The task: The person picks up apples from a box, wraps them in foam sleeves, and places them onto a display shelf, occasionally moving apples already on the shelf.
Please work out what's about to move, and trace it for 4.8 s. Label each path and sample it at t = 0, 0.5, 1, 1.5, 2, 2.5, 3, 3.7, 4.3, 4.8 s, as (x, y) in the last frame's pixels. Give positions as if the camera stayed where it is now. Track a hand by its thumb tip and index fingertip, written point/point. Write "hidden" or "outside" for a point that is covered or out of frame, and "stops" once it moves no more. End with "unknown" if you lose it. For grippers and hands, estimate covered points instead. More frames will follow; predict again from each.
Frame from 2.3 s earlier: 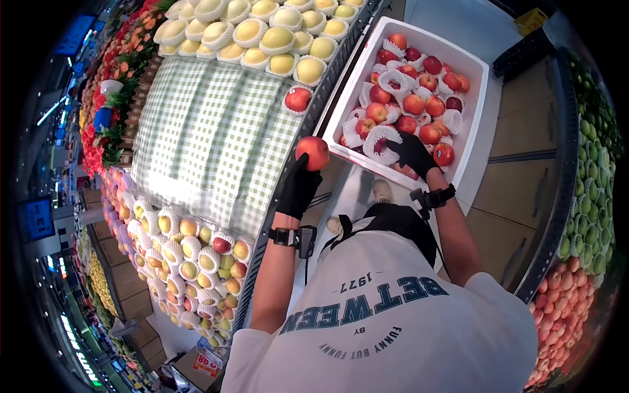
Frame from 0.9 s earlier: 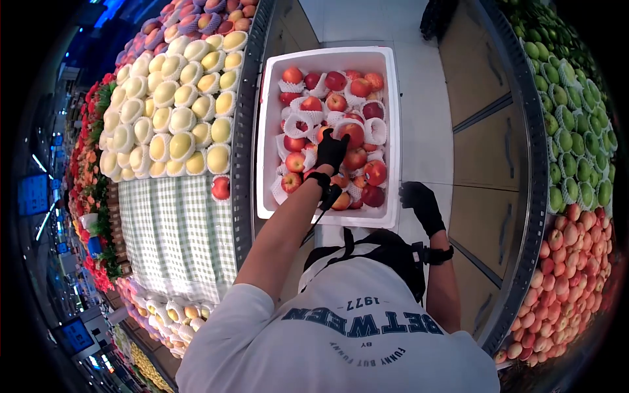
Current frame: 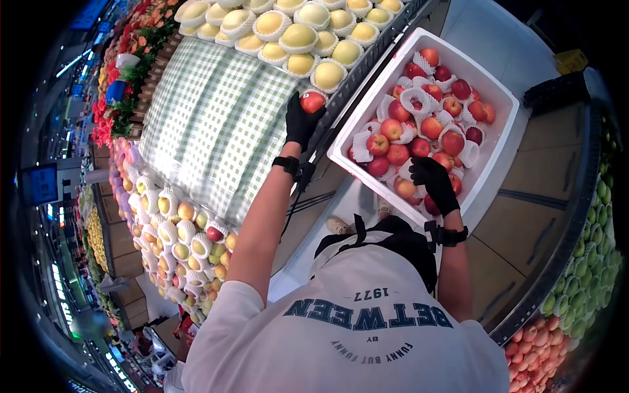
red apple with sticker: (313, 101) (294, 108) (279, 166) (245, 215) (221, 229) (205, 233) (204, 237) (192, 249) (206, 243) (210, 240)
white foam net sleeve: (314, 97) (297, 103) (300, 162) (262, 199) (241, 206) (229, 201) (233, 197) (238, 194) (261, 169) (287, 201)
left hand: (324, 109)/(302, 96) (307, 114)/(283, 103) (282, 176)/(273, 160) (254, 233)/(228, 208) (225, 245)/(209, 235) (207, 245)/(191, 235) (223, 244)/(195, 232) (207, 254)/(185, 242) (195, 247)/(212, 228) (226, 246)/(219, 232)
right hand: (416, 168)/(413, 161) (408, 179)/(404, 172) (320, 160)/(310, 160) (252, 219)/(248, 199) (226, 231)/(227, 211) (210, 227)/(214, 206) (206, 234)/(204, 209) (205, 231)/(199, 216) (219, 209)/(224, 198) (246, 228)/(254, 218)

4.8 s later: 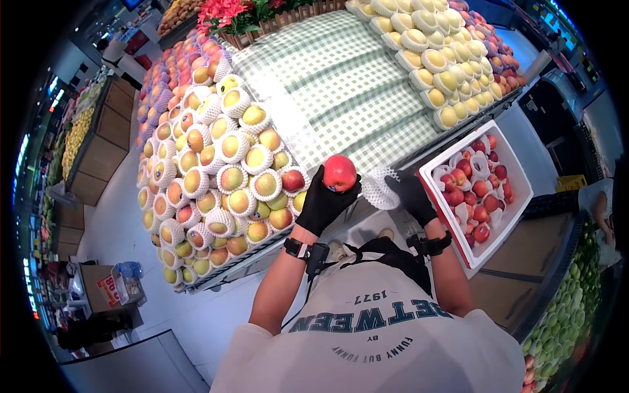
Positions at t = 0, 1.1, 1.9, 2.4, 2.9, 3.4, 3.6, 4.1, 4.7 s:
red apple with sticker: (339, 173) (410, 194) (443, 196) (472, 197) (466, 233) stops
white foam net sleeve: (380, 189) (432, 213) (496, 186) stops
left hand: (357, 188)/(349, 171) (427, 204)/(412, 184) (458, 210)/(449, 187) (479, 211)/(477, 191) (469, 242)/(471, 230) (473, 236)/(475, 221) (479, 209)/(472, 207) (412, 207)/(408, 220) (347, 283)/(356, 295)
right hand: (387, 181)/(388, 179) (460, 217)/(461, 210) (503, 217)/(506, 209) (503, 248)/(502, 243) (504, 265)/(502, 262) (504, 258)/(502, 255) (506, 248)/(502, 247) (487, 228)/(486, 230) (475, 244)/(474, 243)

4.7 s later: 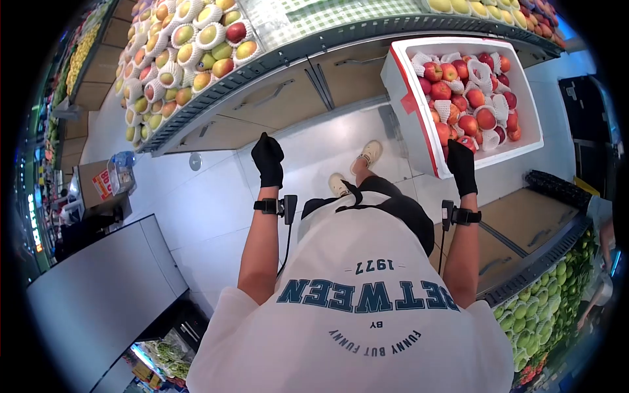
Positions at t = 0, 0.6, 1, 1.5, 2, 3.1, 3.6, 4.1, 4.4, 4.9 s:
left hand: (264, 133)/(271, 149) (265, 179)/(276, 184) (315, 177)/(326, 192) (339, 192)/(351, 205) (335, 218)/(351, 231) (362, 191)/(374, 203) (350, 173)/(358, 182) (296, 119)/(301, 113) (303, 98)/(309, 92) (335, 52)/(337, 54)
right hand: (448, 145)/(448, 145) (445, 156)/(447, 158) (485, 159)/(482, 153) (498, 163)/(496, 162) (488, 155)/(484, 148) (505, 169)/(501, 172) (498, 159)/(493, 160) (475, 148)/(470, 152) (471, 158)/(464, 163) (481, 134)/(479, 136)

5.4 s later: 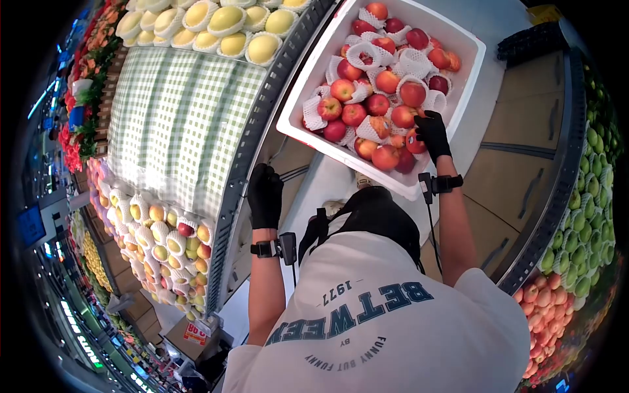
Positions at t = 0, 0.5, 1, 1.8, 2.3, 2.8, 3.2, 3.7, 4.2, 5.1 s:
red apple: (413, 93) (412, 93) (410, 90) (384, 101) (315, 139) (307, 149) (291, 161) (244, 171) (211, 194) (182, 188)
white foam net sleeve: (413, 87) (411, 87) (409, 84) (378, 91) (302, 127) (292, 140) (284, 148) (246, 155) (218, 182) (192, 181)
left hand: (261, 170)/(265, 168) (259, 163)/(263, 162) (254, 178)/(258, 178) (264, 161)/(272, 151) (301, 147)/(310, 132) (301, 165)/(292, 138) (267, 174)/(278, 151) (254, 187)/(230, 167) (197, 207)/(208, 187) (167, 201)/(178, 188)
right hand: (414, 117)/(422, 113) (406, 98)/(429, 85) (397, 97)/(422, 79) (374, 114)/(391, 79) (316, 166)/(319, 116) (322, 166)/(317, 129) (305, 171)/(295, 137) (256, 181)/(249, 150) (213, 187)/(205, 169) (177, 202)/(183, 176)

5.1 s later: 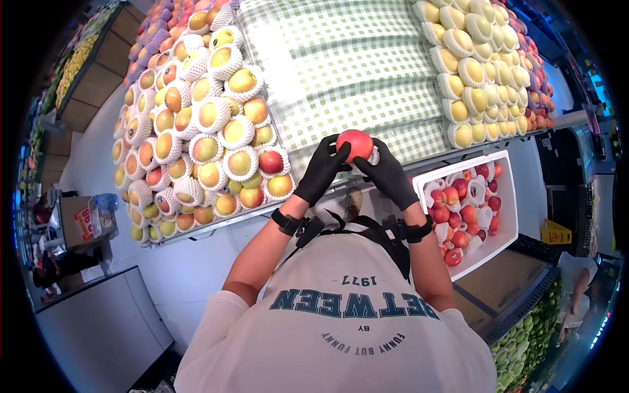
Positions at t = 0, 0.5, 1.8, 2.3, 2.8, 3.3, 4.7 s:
red apple: (355, 146) (371, 134) (375, 131) (372, 128) (363, 127) (349, 138) (317, 170)
white foam net sleeve: (371, 156) (351, 128) (359, 123) (357, 118) (363, 123) (350, 137) (320, 170)
left hand: (347, 143)/(344, 139) (351, 133)/(344, 115) (357, 128)/(348, 123) (344, 115)/(344, 106) (352, 122)/(346, 113) (349, 133)/(337, 118) (316, 184)/(314, 152)
right hand: (356, 158)/(367, 142) (380, 126)/(376, 114) (372, 130)/(386, 108) (368, 132)/(385, 103) (377, 125)/(384, 106) (372, 147)/(372, 115) (327, 178)/(324, 146)

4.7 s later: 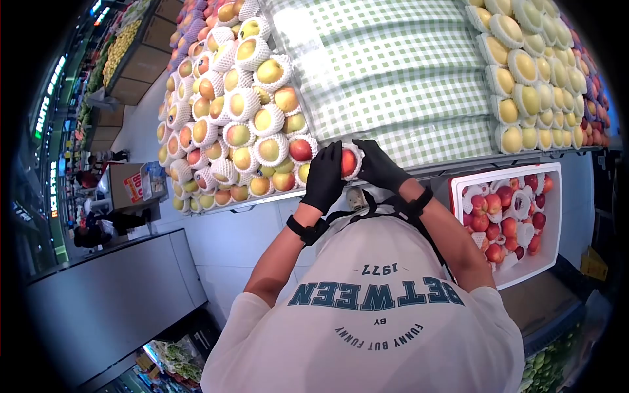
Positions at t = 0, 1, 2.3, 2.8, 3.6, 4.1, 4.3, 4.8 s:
red and yellow apple: (479, 204) (479, 204) (479, 204) (477, 204) (500, 230) (484, 227) (493, 234) (518, 262)
left hand: (344, 176)/(341, 144) (311, 137)/(315, 134) (435, 213)/(440, 203) (425, 222)/(427, 209) (475, 227)/(478, 214) (486, 243)/(490, 228) (494, 237)/(494, 231) (478, 210)/(478, 205)
right hand: (352, 172)/(349, 139) (434, 179)/(432, 185) (482, 243)/(495, 236) (481, 211)/(484, 198) (493, 244)/(506, 229) (476, 249)/(500, 227) (489, 247)/(503, 229) (508, 273)/(509, 270)

